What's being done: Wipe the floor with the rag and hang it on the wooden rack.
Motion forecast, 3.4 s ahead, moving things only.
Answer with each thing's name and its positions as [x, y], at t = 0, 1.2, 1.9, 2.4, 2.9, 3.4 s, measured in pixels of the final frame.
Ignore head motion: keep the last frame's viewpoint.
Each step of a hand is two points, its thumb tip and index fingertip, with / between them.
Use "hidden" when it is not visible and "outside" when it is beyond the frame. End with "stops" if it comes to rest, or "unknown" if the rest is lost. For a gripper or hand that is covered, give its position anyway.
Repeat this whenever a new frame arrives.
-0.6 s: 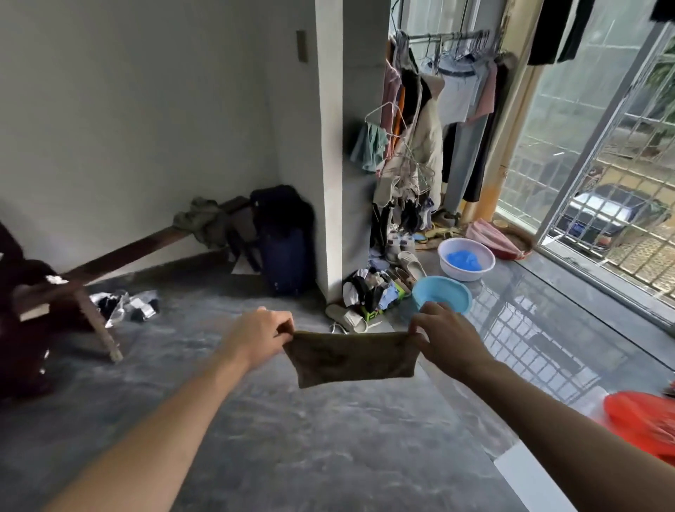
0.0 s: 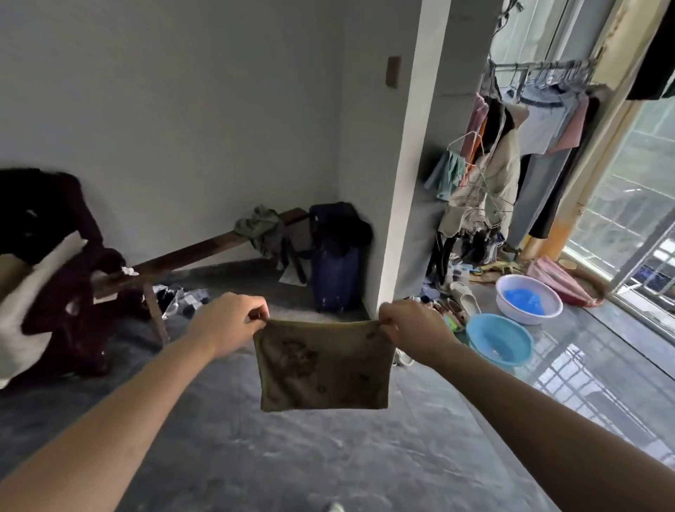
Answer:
stained olive-brown rag: [324, 364] [158, 227] [143, 210] [146, 211] [184, 235] [179, 242]
left hand: [265, 323]/[266, 323] [120, 209]/[122, 209] [122, 192]/[124, 194] [132, 200]/[134, 201] [187, 221]/[188, 221] [166, 238]/[168, 238]
right hand: [384, 323]/[386, 321] [190, 219]/[194, 218] [168, 216]/[169, 216] [159, 220]/[160, 221] [204, 236]/[203, 235] [176, 252]/[178, 248]

